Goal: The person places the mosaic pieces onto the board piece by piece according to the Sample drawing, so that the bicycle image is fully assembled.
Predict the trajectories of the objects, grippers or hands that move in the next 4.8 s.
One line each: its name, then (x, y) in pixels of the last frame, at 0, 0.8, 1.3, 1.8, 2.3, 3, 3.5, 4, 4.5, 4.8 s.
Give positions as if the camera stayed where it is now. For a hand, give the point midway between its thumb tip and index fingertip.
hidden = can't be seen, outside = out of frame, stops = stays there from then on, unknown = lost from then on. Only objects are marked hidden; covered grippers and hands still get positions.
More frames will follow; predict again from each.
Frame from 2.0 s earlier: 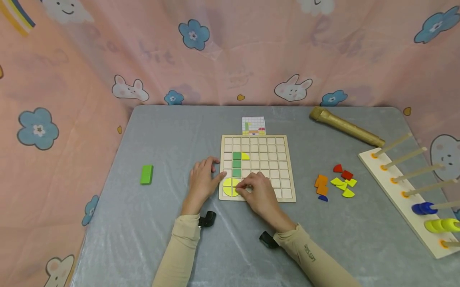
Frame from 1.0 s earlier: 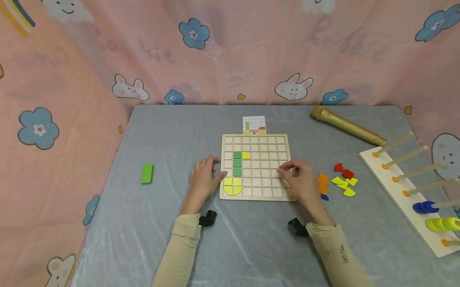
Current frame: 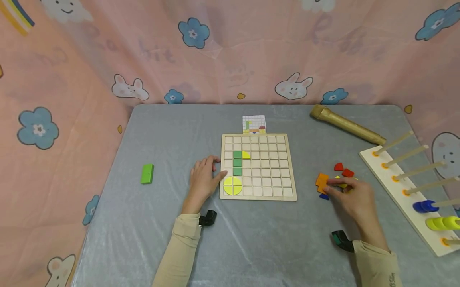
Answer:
orange square tile: (323, 189) (321, 189) (283, 179) (253, 179) (247, 181) stops
right hand: (332, 185) (328, 188) (291, 178) (260, 177) (254, 177) (259, 174) (304, 168) (323, 179) (322, 181) (315, 176)

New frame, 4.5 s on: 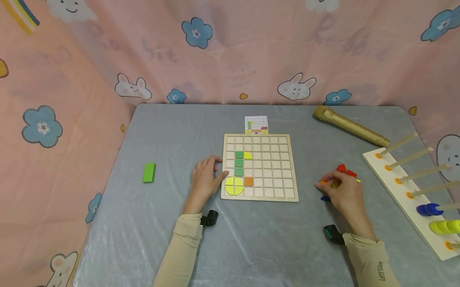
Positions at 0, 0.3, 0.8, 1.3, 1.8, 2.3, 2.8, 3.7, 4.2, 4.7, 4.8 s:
orange square tile: (323, 183) (317, 180) (276, 178) (259, 181) stops
orange square tile: (326, 180) (326, 180) (326, 180) (326, 180) (326, 180) (326, 180) (325, 180) (324, 178) (303, 173) (273, 180) (271, 180)
right hand: (325, 183) (318, 177) (283, 175) (266, 178) (265, 179) (272, 176) (310, 172) (329, 178) (307, 172) (278, 178) (276, 179)

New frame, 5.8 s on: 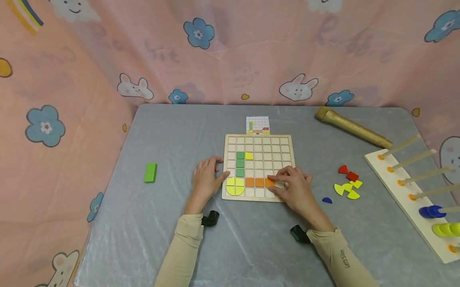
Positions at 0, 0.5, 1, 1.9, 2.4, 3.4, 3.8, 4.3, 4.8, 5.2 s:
yellow quarter-circle tile: (339, 189) (338, 188) (338, 188) (309, 182) (284, 189) (281, 193) stops
right hand: (276, 182) (308, 178) (340, 188) (315, 180) (290, 186) (287, 189) (308, 184) (351, 188) (358, 195) (349, 193)

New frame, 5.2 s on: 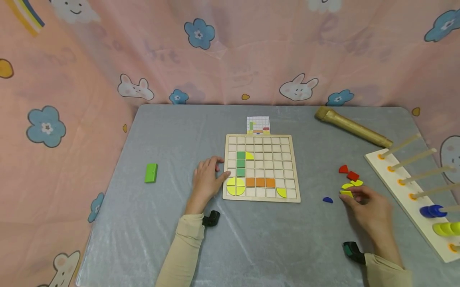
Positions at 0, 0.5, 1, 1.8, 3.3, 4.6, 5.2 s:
yellow quarter-circle tile: (346, 194) (314, 188) (295, 191) (291, 193) stops
yellow quarter-circle tile: (347, 186) (347, 186) (347, 186) (347, 186) (347, 188) (298, 183) (290, 184)
right hand: (350, 192) (316, 183) (299, 189) (306, 185) (352, 188) (304, 179) (296, 180)

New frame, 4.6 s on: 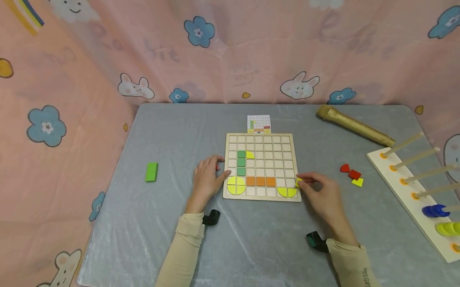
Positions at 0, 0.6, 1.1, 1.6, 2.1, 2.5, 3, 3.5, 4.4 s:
yellow quarter-circle tile: (358, 183) (358, 183) (358, 183) (358, 183) (358, 183) (358, 183) (358, 182) (344, 180) (286, 181)
right hand: (304, 178) (297, 179) (296, 180) (308, 178) (362, 180) (372, 183) (364, 181) (354, 178) (295, 176)

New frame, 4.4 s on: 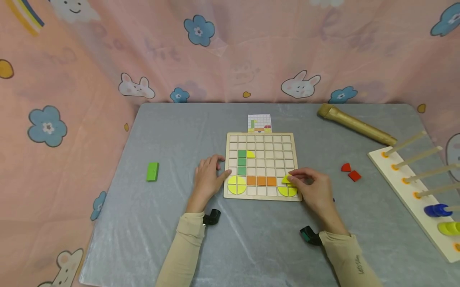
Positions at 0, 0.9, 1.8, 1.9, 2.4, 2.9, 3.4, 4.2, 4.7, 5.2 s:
red square tile: (354, 176) (354, 176) (354, 176) (354, 176) (354, 176) (353, 176) (340, 169) (295, 171) (291, 172) (291, 172)
right hand: (295, 175) (290, 178) (333, 170) (346, 172) (364, 177) (361, 176) (345, 169) (300, 171) (297, 172) (305, 168)

